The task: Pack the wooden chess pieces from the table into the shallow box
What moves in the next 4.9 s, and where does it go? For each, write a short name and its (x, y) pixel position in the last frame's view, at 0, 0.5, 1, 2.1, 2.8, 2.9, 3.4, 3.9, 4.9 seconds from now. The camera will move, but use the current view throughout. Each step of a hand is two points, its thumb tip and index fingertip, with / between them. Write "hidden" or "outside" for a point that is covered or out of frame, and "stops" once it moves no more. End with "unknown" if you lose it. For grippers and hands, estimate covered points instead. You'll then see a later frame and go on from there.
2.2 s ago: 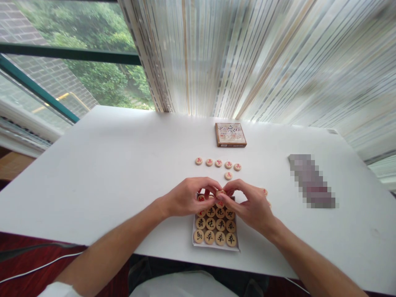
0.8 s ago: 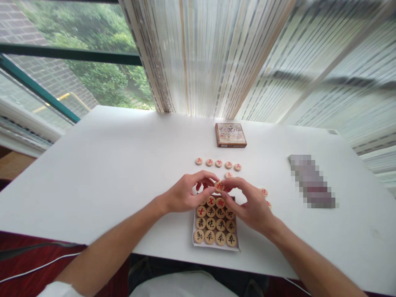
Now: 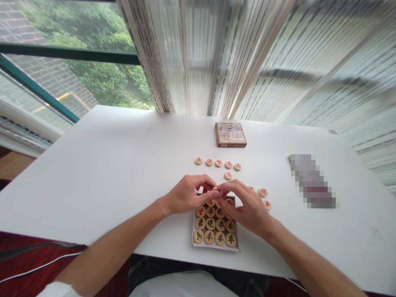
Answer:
left hand: (220, 194)/(218, 192) (215, 185)/(220, 185) (216, 191)/(219, 182) (217, 199)/(220, 188) (215, 194)/(220, 182) (214, 192)/(219, 182) (218, 197)/(215, 189) (213, 184)/(218, 186) (217, 196)/(219, 186)
right hand: (219, 198)/(218, 192) (220, 195)/(219, 188) (224, 193)/(221, 185) (225, 190)/(222, 189) (224, 194)/(221, 185) (224, 194)/(221, 186) (220, 199)/(217, 194) (220, 196)/(219, 190) (222, 194)/(221, 187)

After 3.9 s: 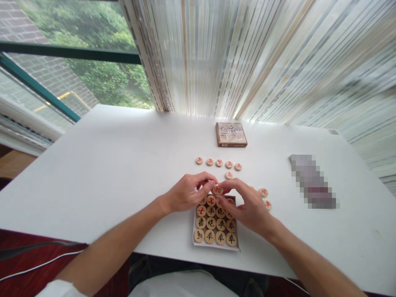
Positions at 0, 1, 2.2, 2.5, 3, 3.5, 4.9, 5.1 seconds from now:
left hand: (214, 184)/(218, 186) (217, 195)/(219, 185) (217, 196)/(219, 186) (217, 196)/(219, 186) (217, 196)/(220, 186) (218, 195)/(219, 187) (215, 199)/(219, 189) (215, 199)/(219, 189)
right hand: (221, 196)/(219, 190) (222, 193)/(221, 187) (228, 189)/(223, 187) (227, 189)/(223, 186) (227, 190)/(223, 187) (224, 191)/(222, 190) stops

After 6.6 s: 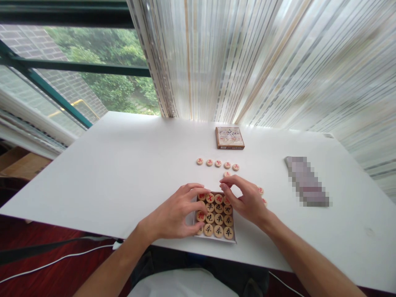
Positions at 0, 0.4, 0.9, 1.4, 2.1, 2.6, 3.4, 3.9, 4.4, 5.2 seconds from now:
left hand: (201, 222)/(206, 217) (201, 222)/(206, 217) (199, 215)/(203, 209) (200, 214)/(202, 209) (207, 162)/(210, 156) (212, 145)/(211, 144) (204, 170)/(207, 158) (201, 168)/(205, 157) (207, 169)/(211, 166) (220, 181)/(221, 172)
right hand: (223, 186)/(221, 187) (223, 187)/(220, 187) (214, 199)/(213, 192) (214, 198)/(211, 192) (231, 178)/(228, 176) (258, 156)/(255, 158) (248, 163)/(246, 164) (247, 164)/(245, 165) (229, 179)/(225, 176) (226, 181)/(224, 179)

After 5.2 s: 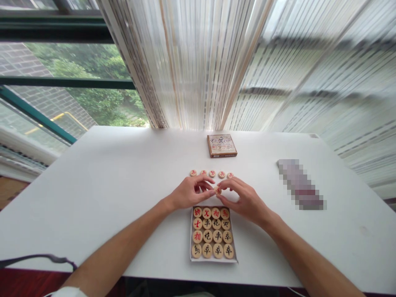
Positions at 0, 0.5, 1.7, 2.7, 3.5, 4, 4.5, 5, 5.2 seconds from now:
left hand: (215, 194)/(215, 184) (215, 195)/(215, 187) (214, 194)/(215, 185) (216, 197)/(218, 189) (217, 198)/(216, 188) (215, 193)/(216, 185) (216, 194)/(214, 187) (217, 194)/(213, 192) (216, 192)/(214, 191)

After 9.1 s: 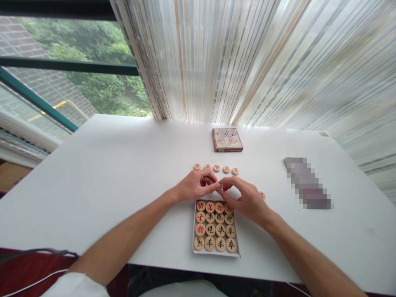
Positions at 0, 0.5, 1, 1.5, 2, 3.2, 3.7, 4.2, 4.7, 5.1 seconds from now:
left hand: (222, 187)/(218, 185) (218, 180)/(219, 183) (220, 188)/(221, 178) (219, 190)/(220, 181) (220, 192)/(221, 184) (220, 187)/(220, 182) (222, 187)/(223, 183) (222, 221)/(225, 203) (218, 211)/(220, 197) (192, 233)/(198, 219)
right hand: (221, 190)/(219, 187) (222, 189)/(220, 185) (225, 186)/(222, 181) (224, 187)/(223, 185) (222, 186)/(225, 188) (224, 190)/(220, 185) (230, 186)/(222, 182) (242, 173)/(235, 172) (261, 221)/(256, 216) (226, 242)/(221, 246)

